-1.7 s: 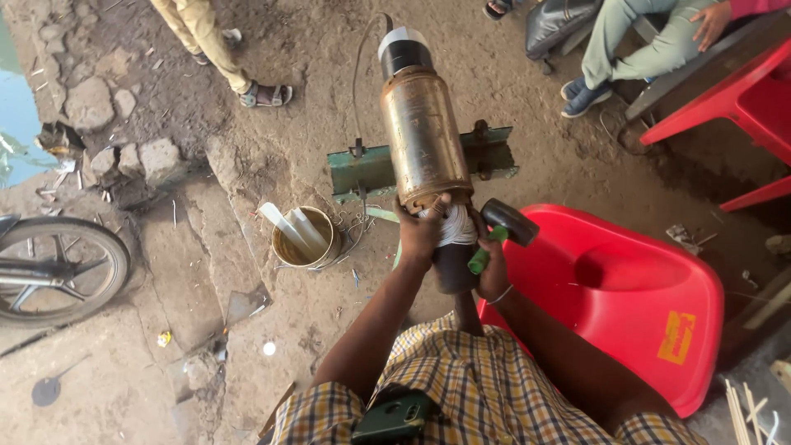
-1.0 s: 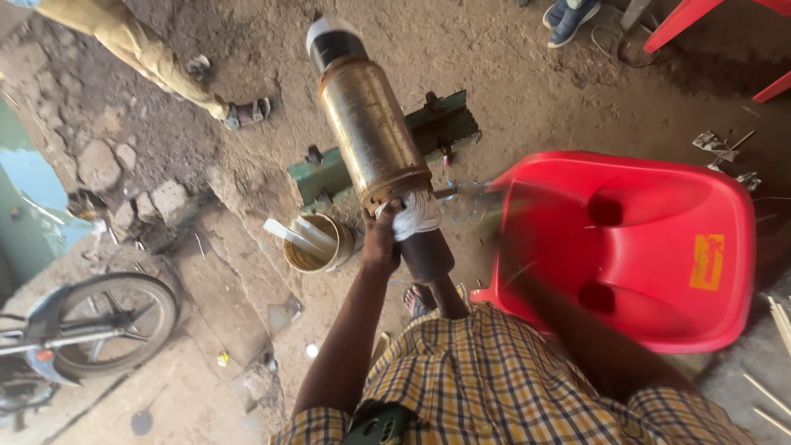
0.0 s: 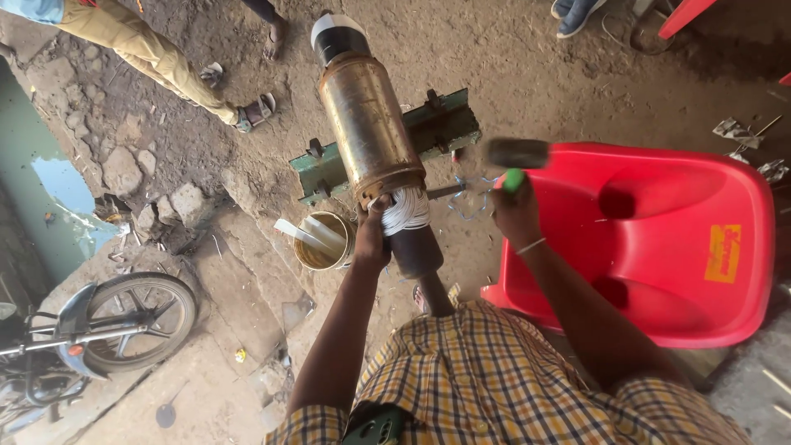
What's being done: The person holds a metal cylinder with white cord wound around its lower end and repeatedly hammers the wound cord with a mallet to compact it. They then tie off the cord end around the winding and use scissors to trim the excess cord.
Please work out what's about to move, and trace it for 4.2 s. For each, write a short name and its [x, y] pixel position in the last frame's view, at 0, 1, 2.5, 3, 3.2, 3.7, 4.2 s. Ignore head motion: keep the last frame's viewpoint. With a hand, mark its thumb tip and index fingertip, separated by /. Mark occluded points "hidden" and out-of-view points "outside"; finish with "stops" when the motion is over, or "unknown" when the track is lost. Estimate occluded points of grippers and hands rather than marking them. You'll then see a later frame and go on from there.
black mallet with green handle: [515, 167] [507, 230] [518, 131] [436, 153] [360, 219] [238, 246] [380, 209]
left hand: [381, 201]/[375, 189] [396, 192]/[385, 179] [401, 183]/[381, 170] [397, 197]/[360, 185] [391, 218]/[388, 204] [307, 225]/[304, 220] [360, 223]/[352, 215]
right hand: [478, 194]/[490, 186] [480, 227]/[482, 209] [494, 165]/[506, 146] [438, 186]/[440, 160] [395, 229]/[381, 209] [405, 157]/[394, 128] [407, 153]/[394, 130]

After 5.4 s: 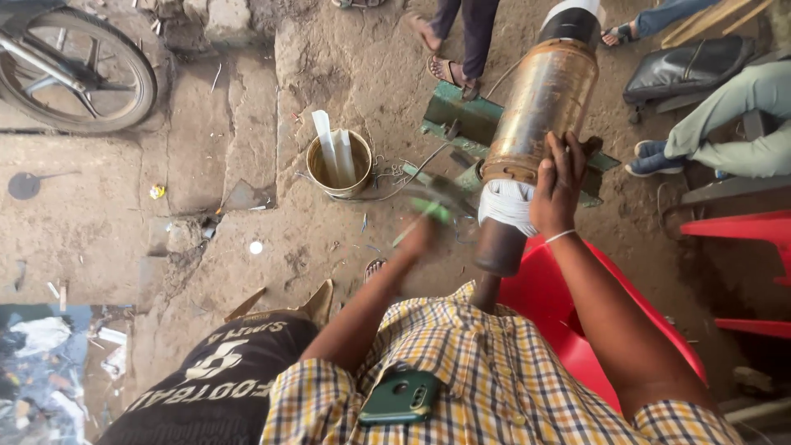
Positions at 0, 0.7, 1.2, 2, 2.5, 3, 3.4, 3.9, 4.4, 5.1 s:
black mallet with green handle: [435, 205] [377, 213] [422, 243] [394, 214] [475, 215] [413, 156] [404, 156] [469, 194] [398, 192] [452, 186]
left hand: [428, 207]/[425, 204] [408, 202]/[407, 207] [464, 245]/[461, 249] [416, 199]/[423, 212] [461, 211]/[459, 210] [441, 180]/[435, 185] [438, 177]/[440, 170] [454, 204]/[450, 195] [408, 195]/[403, 194] [444, 198]/[436, 189]
right hand: [549, 161]/[551, 136] [560, 159]/[563, 133] [565, 160]/[568, 133] [567, 159]/[570, 131] [569, 160]/[571, 133] [560, 159]/[562, 132] [556, 160]/[556, 133] [547, 160]/[547, 134] stops

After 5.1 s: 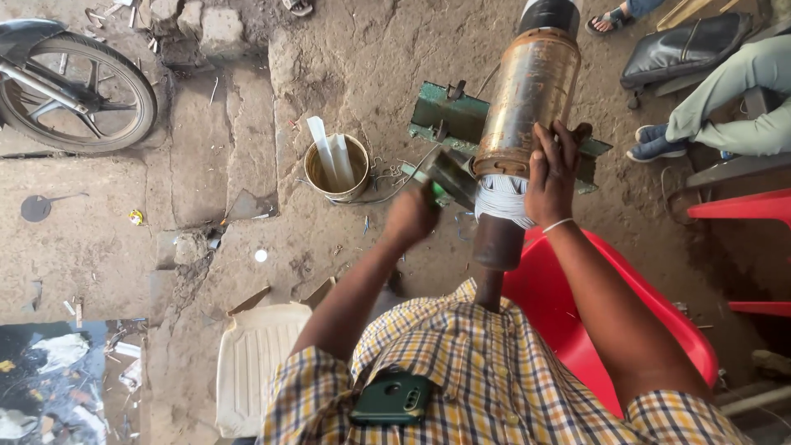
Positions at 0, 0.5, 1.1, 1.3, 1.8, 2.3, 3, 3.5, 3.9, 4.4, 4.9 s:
black mallet with green handle: [445, 184] [442, 191] [460, 186] [472, 187] [756, 260] [630, 251] [583, 245] [545, 234] [510, 230] [601, 201] [706, 224]
left hand: [437, 196]/[430, 188] [427, 190]/[425, 183] [450, 200]/[444, 186] [487, 225]/[475, 210] [478, 177]/[480, 170] [479, 180]/[487, 175] [493, 196]/[467, 165] [483, 194]/[469, 166] [470, 184]/[502, 190] [474, 184]/[505, 188] [483, 188]/[475, 174]
right hand: [536, 153]/[535, 129] [535, 152]/[535, 127] [546, 149]/[543, 123] [557, 212]/[543, 180] [691, 264]/[681, 251] [571, 229]/[572, 229] [544, 246]/[548, 239] [536, 243]/[552, 231] [523, 245]/[528, 220] [595, 221]/[586, 225] [668, 238]/[665, 237]

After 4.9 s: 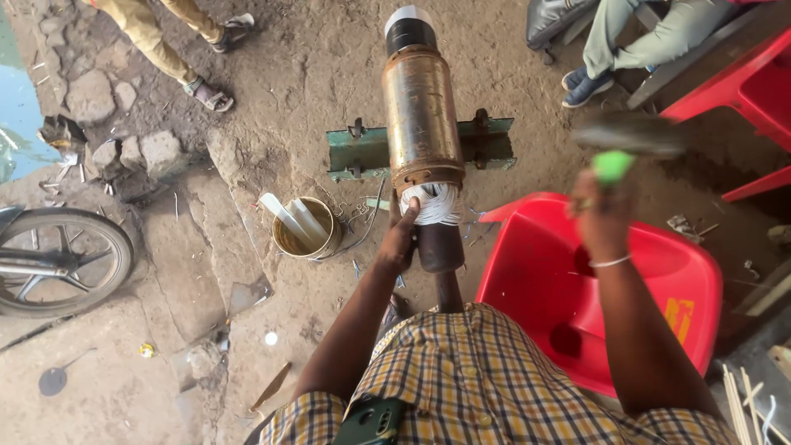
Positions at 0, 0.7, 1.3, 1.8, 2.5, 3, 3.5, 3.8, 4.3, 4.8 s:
black mallet with green handle: [618, 151] [543, 235] [471, 240] [432, 227] [462, 241] [478, 267] [480, 255] [471, 264] [408, 263] [442, 261]
left hand: [415, 201]/[409, 189] [419, 198]/[408, 183] [390, 202]/[389, 194] [386, 201]/[389, 195] [397, 203]/[401, 191] [416, 202]/[421, 192] [426, 201]/[430, 196] [408, 225]/[410, 223] [414, 252]/[409, 259] [454, 257]/[452, 259]
right hand: [593, 176]/[592, 176] [507, 225]/[513, 218] [461, 243]/[459, 241] [416, 248]/[418, 253] [463, 252]/[466, 247] [473, 284]/[473, 267] [485, 249]/[473, 234] [452, 268]/[452, 244] [487, 162]/[490, 139] [431, 183]/[421, 150]

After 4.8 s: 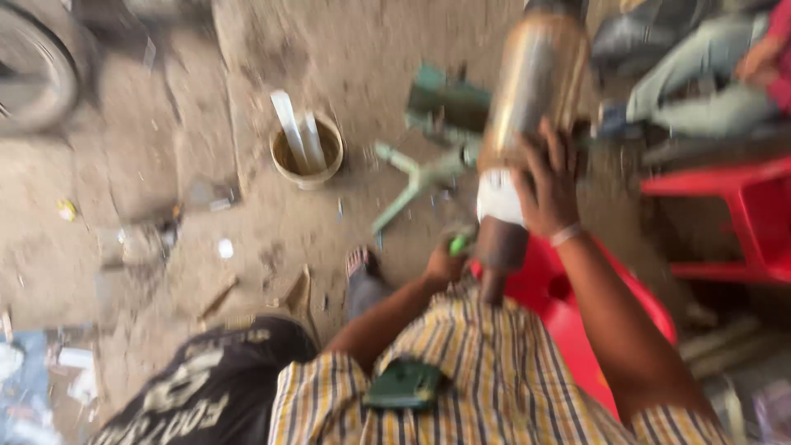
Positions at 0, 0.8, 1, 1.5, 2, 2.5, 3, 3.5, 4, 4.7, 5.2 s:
black mallet with green handle: [459, 242] [418, 219] [435, 214] [452, 208] [399, 228] [430, 211] [339, 197] [354, 190] [425, 205] [382, 215] [409, 237]
left hand: [473, 243]/[469, 244] [436, 222]/[434, 222] [439, 218]/[437, 219] [463, 214]/[450, 201] [432, 232]/[431, 236] [431, 221]/[418, 207] [371, 186]/[363, 190] [400, 185]/[393, 186] [443, 212]/[435, 206] [412, 212]/[407, 215] [441, 242]/[433, 241]

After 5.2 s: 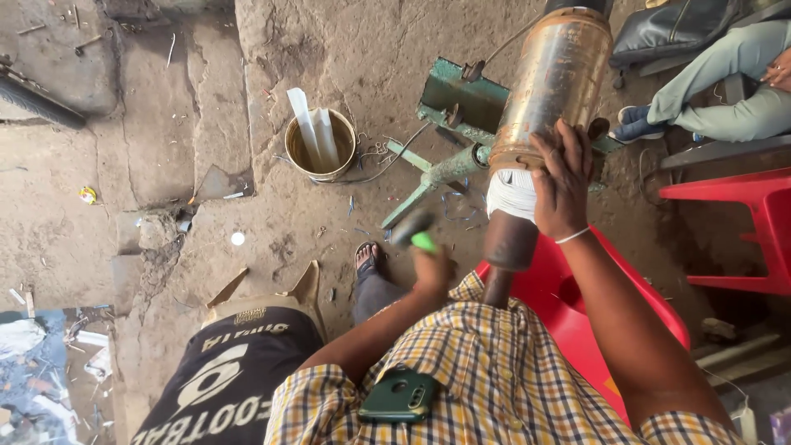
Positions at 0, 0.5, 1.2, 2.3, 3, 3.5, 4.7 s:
black mallet with green handle: [418, 235] [433, 198] [435, 164] [490, 266] [489, 216] [494, 215] [496, 227]
left hand: [450, 240]/[442, 239] [457, 223]/[440, 201] [453, 196]/[431, 164] [519, 198]/[463, 137] [503, 197]/[453, 135] [498, 193]/[460, 150] [507, 201]/[503, 179]
right hand: [539, 172]/[535, 138] [538, 171]/[534, 137] [538, 168]/[552, 137] [470, 246]/[472, 243] [478, 205]/[474, 199] [485, 219]/[506, 202] [496, 228]/[500, 222]

